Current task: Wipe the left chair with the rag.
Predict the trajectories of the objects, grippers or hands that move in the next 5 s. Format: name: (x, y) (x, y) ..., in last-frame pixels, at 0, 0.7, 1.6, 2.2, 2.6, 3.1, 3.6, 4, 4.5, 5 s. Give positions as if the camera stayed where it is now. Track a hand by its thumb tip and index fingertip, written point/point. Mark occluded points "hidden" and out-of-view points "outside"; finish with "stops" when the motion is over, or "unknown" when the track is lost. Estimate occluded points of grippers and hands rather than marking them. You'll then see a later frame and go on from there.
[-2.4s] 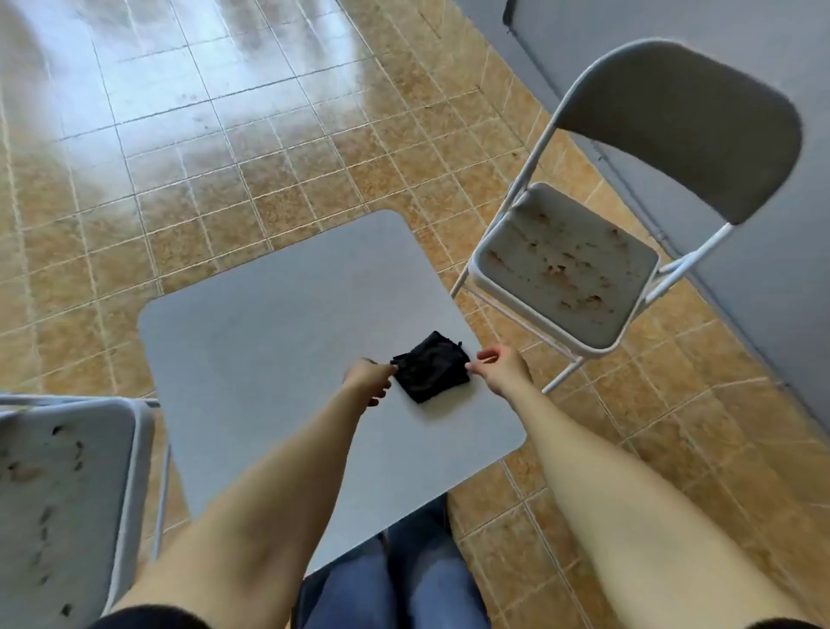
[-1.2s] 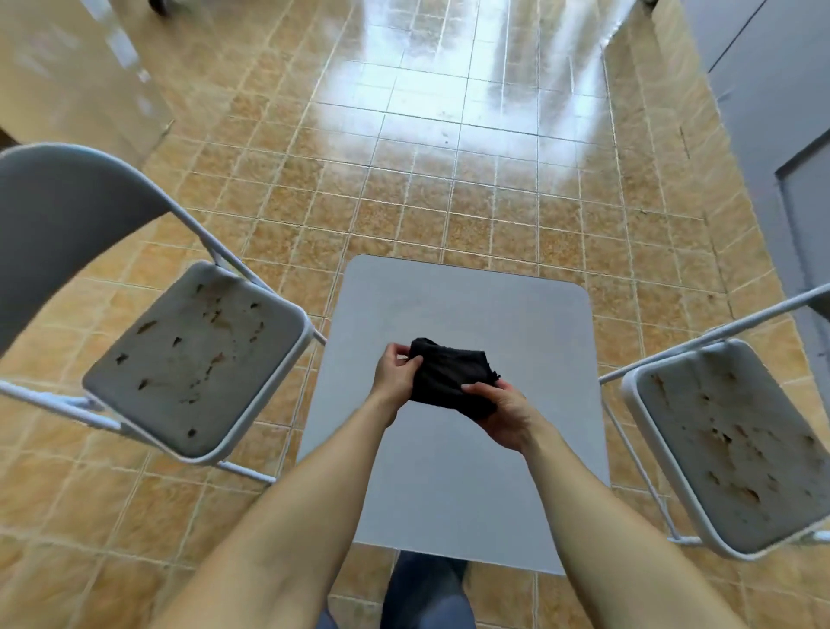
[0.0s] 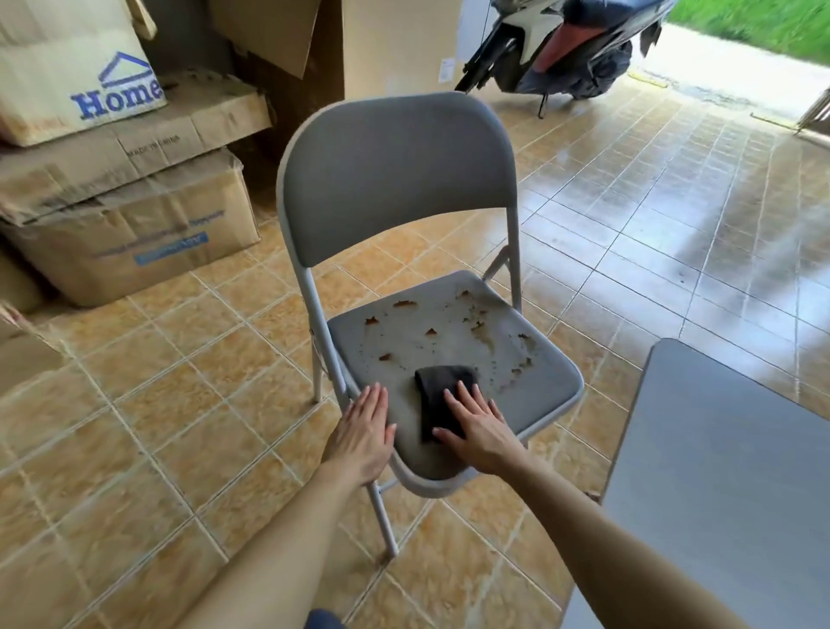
black rag: (441, 396) (464, 382) (425, 451) (467, 360) (382, 398) (359, 360) (459, 318) (353, 351) (431, 289) (415, 324)
left hand: (393, 415)/(381, 379) (386, 431)/(380, 390) (385, 430)/(380, 391) (383, 429)/(357, 395) (383, 428)/(359, 393) (383, 425)/(358, 389) (384, 398)/(358, 368) stops
right hand: (435, 423)/(447, 382) (485, 398)/(472, 371) (446, 477)/(426, 451) (477, 373)/(466, 353) (400, 406)/(378, 394) (374, 357)/(353, 347) (472, 322)/(459, 305) (368, 350)/(348, 338) (441, 292)/(429, 284) (433, 328)/(415, 313)

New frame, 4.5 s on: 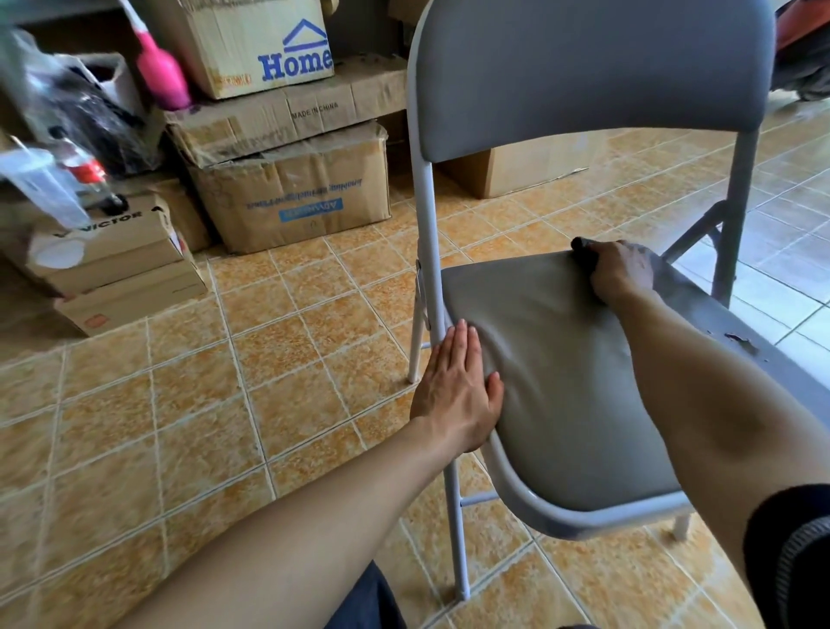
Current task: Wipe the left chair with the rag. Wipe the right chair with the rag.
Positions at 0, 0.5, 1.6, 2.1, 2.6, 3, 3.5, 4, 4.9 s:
black rag: (585, 255) (555, 292) (627, 308) (666, 281) (589, 253) (634, 258) (680, 315) (809, 242) hidden
left hand: (494, 368)/(469, 321) (494, 368)/(467, 322) (523, 317)/(506, 279) (523, 315)/(505, 276) (522, 315)/(507, 276) (521, 315)/(504, 276) (521, 315)/(506, 278) (742, 163)/(707, 224) unknown
right hand: (600, 259)/(581, 249) (583, 301)/(558, 277) (634, 324)/(610, 299) (688, 291)/(662, 279) (618, 257)/(599, 242) (648, 270)/(628, 253) (691, 320)/(679, 292) outside/(784, 219) unknown

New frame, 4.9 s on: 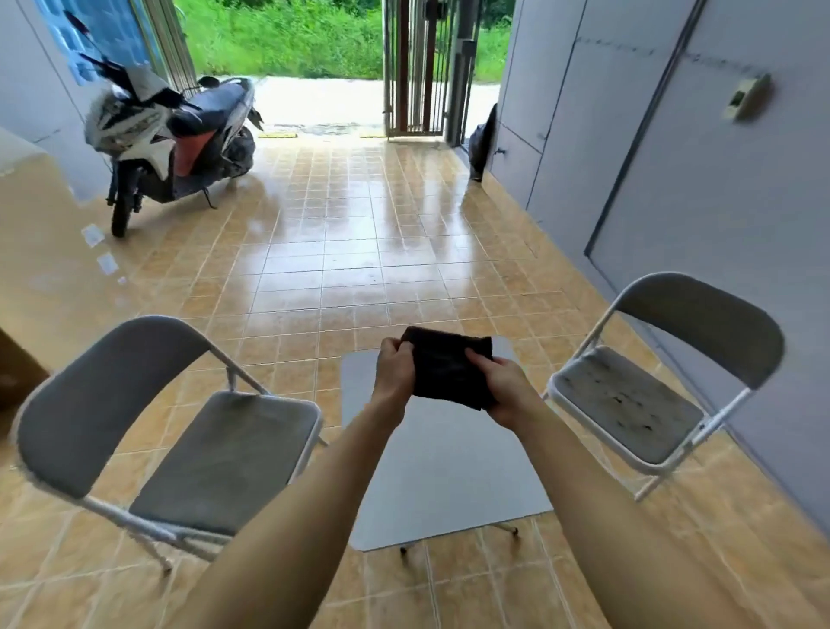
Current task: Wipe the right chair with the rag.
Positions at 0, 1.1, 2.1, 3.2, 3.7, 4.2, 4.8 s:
black rag: (449, 367) (723, 361) (626, 393) (625, 372) (597, 369) (583, 371) (590, 360)
left hand: (405, 347)/(413, 349) (695, 343)/(686, 351) (607, 383)/(600, 386) (576, 398)/(561, 386) stops
right hand: (464, 353)/(456, 363) (750, 348)/(744, 356) (637, 389)/(640, 384) (632, 371)/(627, 364) (607, 371)/(596, 363) (591, 373)/(580, 367) (595, 364)/(589, 356)

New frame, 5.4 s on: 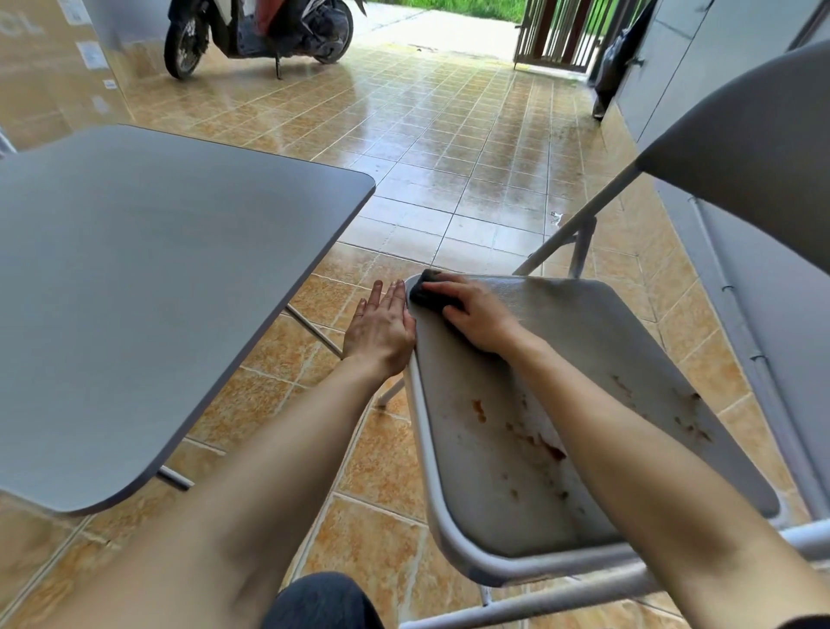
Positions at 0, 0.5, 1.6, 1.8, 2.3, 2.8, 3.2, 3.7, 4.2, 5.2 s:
black rag: (431, 293) (537, 334) (509, 460) (638, 472) (464, 484) (556, 436) (672, 385) (685, 422) (627, 458) (517, 453)
left hand: (406, 309)/(399, 278) (410, 323)/(401, 290) (429, 387)/(425, 339) (430, 386)/(426, 340) (433, 383)/(428, 338) (484, 374)/(472, 329) (485, 374)/(473, 327) (484, 373)/(472, 327) (482, 374)/(472, 331) (455, 358)/(453, 317)
right hand: (451, 310)/(424, 288) (543, 345)/(533, 315) (528, 481)/(518, 419) (645, 490)/(650, 436) (504, 510)/(479, 439) (580, 459)/(563, 403) (703, 384)/(689, 364) (696, 420)/(685, 390) (651, 461)/(635, 416) (517, 475)/(550, 439)

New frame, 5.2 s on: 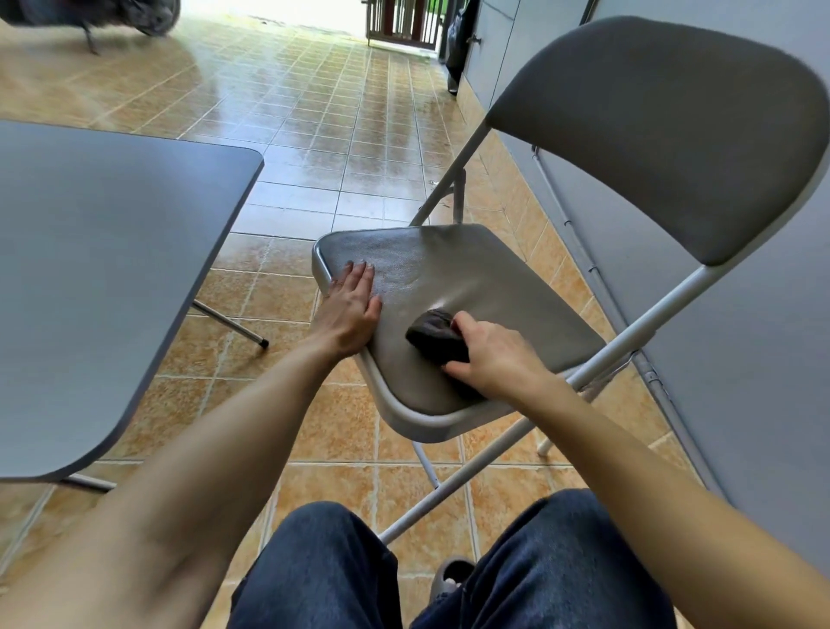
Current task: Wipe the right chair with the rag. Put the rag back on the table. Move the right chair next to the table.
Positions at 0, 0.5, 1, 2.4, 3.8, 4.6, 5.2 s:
black rag: (437, 337) (400, 364) (414, 321) (72, 315) (77, 303) stops
grey folding chair: (473, 301) (473, 301) (473, 301) (473, 301) (497, 268) (441, 291) (411, 307)
left hand: (375, 292)/(366, 261) (354, 303)/(341, 272) (369, 296)/(379, 289) (2, 300)/outside (761, 147)/(751, 187) (705, 228)/(757, 199) (681, 208)/(697, 229)
right hand: (441, 362)/(459, 333) (412, 388)/(393, 348) (426, 292)/(399, 308) (117, 290)/(93, 249) (683, 33)/(661, 74) (675, 60)/(678, 69) (651, 65)/(660, 47)

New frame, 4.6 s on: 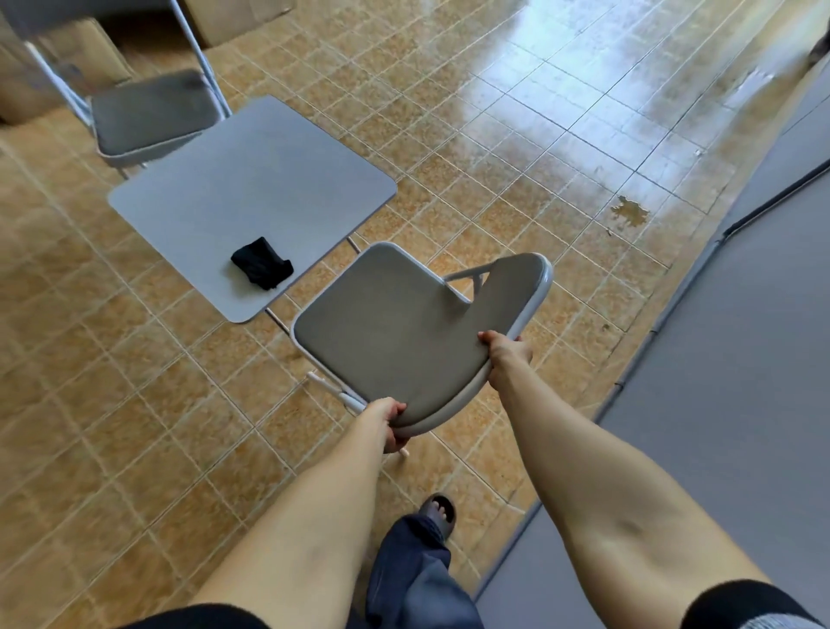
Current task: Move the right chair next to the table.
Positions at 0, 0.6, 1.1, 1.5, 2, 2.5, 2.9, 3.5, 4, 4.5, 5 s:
left hand: (408, 410)/(413, 417) (382, 396)/(386, 407) (235, 272)/(220, 251) (26, 175)/(19, 154) outside outside outside outside outside outside outside
right hand: (478, 335)/(495, 337) (458, 331)/(520, 314) (331, 262)/(352, 210) (114, 172)/(152, 133) (37, 84)/(80, 70) (3, 21)/(41, 19) outside outside outside/(26, 9) (27, 9)/(33, 28) (26, 30)/(30, 45)

